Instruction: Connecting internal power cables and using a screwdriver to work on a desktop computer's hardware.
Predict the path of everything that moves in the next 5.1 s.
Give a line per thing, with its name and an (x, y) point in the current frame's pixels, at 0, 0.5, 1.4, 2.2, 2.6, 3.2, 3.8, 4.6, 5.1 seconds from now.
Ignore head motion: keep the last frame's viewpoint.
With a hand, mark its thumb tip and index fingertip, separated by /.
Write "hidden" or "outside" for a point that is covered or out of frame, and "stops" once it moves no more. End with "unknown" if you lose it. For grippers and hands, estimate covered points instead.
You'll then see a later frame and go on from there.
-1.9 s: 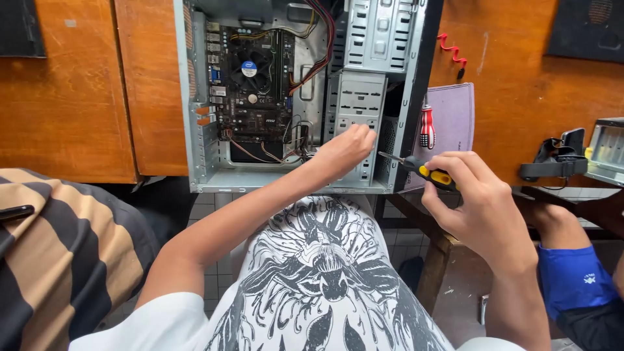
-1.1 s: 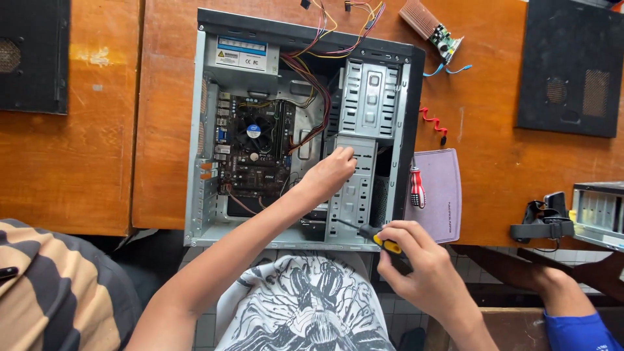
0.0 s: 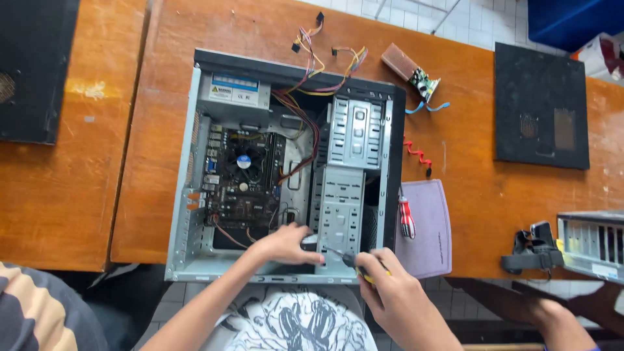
black and yellow screwdriver: (355, 262) (353, 266) (356, 261) (354, 258) (354, 261) (354, 260) (344, 254) (350, 258) (354, 256)
left hand: (325, 262)/(311, 232) (323, 259)/(319, 231) (322, 261)/(319, 233) (321, 257)/(326, 241) (323, 260)/(317, 231) (321, 260)/(318, 234) (322, 261)/(316, 231) (321, 260)/(322, 237) (322, 260)/(317, 232)
right hand: (359, 281)/(356, 269) (355, 283)/(352, 265) (359, 275)/(358, 264) (351, 272)/(359, 246) (359, 285)/(354, 260) (358, 282)/(357, 257) (352, 272)/(346, 248) (354, 280)/(351, 254) (360, 274)/(359, 251)

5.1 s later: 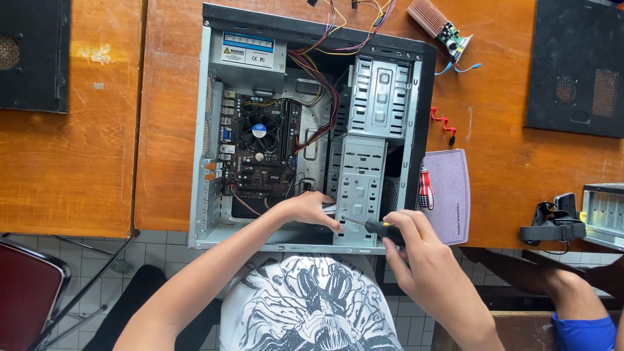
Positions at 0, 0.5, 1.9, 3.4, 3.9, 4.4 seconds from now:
black and yellow screwdriver: (377, 228) (379, 232) hidden (418, 245) (449, 238) hidden
left hand: (341, 230)/(335, 201) (341, 230)/(336, 202) (350, 233)/(339, 206) (349, 202)/(335, 193) (355, 167)/(350, 163) (342, 168)/(341, 163)
right hand: (383, 246)/(383, 223) (386, 254)/(384, 222) (344, 219)/(349, 220) (406, 202)/(408, 196) (449, 197)/(448, 193) (358, 173)/(358, 168)

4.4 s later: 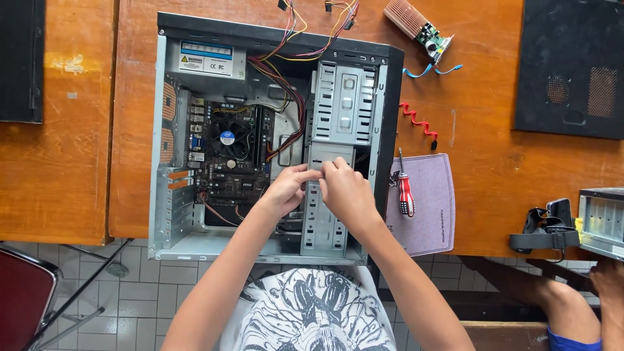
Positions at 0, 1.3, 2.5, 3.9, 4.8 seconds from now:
black and yellow screwdriver: hidden (397, 220) (386, 201) (383, 250) (382, 240)
small metal screw: hidden (300, 189) (284, 180) (336, 229) (339, 222)
left hand: (315, 174)/(316, 169) (296, 195)/(298, 186) (286, 184)/(279, 171) (293, 233)/(303, 211) (301, 234)/(302, 202)
right hand: (324, 181)/(325, 176) (536, 212)/(485, 224) (404, 220)/(452, 191) (387, 256)/(403, 248) (385, 246)/(397, 241)

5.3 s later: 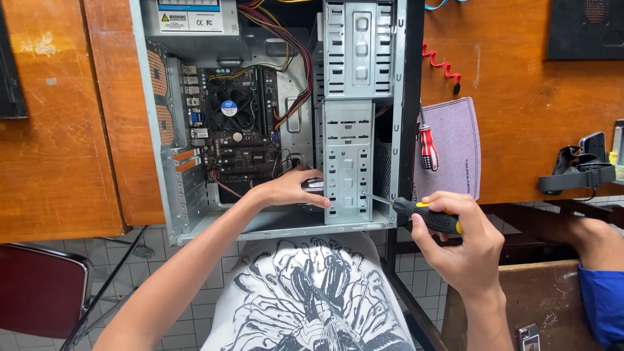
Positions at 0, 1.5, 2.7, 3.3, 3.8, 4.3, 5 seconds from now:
black and yellow screwdriver: (416, 211) (390, 216) (392, 216) (398, 217) (400, 218) (401, 217) (406, 215)
left hand: (328, 203)/(324, 174) (328, 203)/(326, 173) (327, 205)/(329, 178) (329, 205)/(324, 177) (331, 160)/(329, 133) (324, 151)/(344, 149) (289, 193)/(308, 170)
right hand: (416, 216)/(434, 210) (397, 242)/(395, 216) (396, 236)/(396, 217) (404, 240)/(408, 212) (407, 242)/(407, 219) (401, 237)/(406, 215) (403, 231)/(416, 204)

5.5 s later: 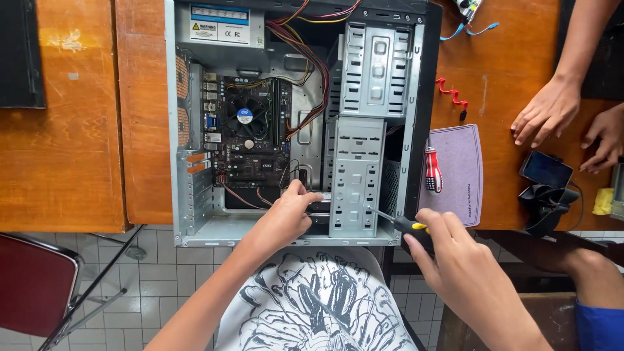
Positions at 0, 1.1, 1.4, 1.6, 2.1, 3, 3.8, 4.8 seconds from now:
black and yellow screwdriver: (407, 226) (403, 238) (429, 228) (536, 151) (449, 91) (505, 134) (364, 154) (426, 247)
left hand: (300, 217)/(321, 198) (301, 217)/(320, 196) (301, 215)/(320, 196) (300, 210)/(315, 195) (286, 202)/(300, 185) (371, 180)/(380, 165) (337, 163)/(347, 159) (340, 166)/(360, 163)
right hand: (409, 244)/(419, 221) (396, 249)/(404, 237) (434, 240)/(443, 230) (548, 172)/(570, 172) (426, 101)/(434, 101) (454, 154)/(466, 132) (368, 171)/(374, 156) (420, 261)/(441, 239)

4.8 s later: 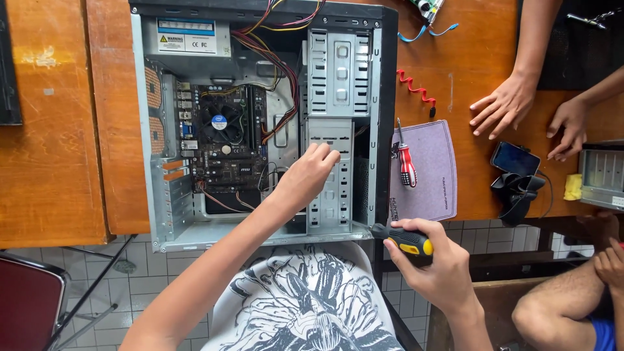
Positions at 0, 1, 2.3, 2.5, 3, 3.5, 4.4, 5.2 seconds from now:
black and yellow screwdriver: (392, 235) (375, 247) (371, 245) (373, 236) (371, 235) (365, 233) (428, 209) (427, 186)
small metal screw: hidden hidden hidden hidden hidden hidden (362, 185) (348, 169)
left hand: (314, 165)/(332, 162) (318, 208)/(334, 201) (342, 218)/(343, 216) (344, 215)/(342, 216) (342, 218)/(342, 217) (342, 217)/(343, 215) (345, 217)/(343, 214) (344, 166)/(344, 166)
right hand: (388, 249)/(404, 226) (374, 262)/(372, 244) (377, 264)/(371, 249) (372, 253)/(382, 233) (372, 253)/(378, 229) (387, 263)/(371, 244) (435, 227)/(461, 198) (451, 193)/(476, 179)

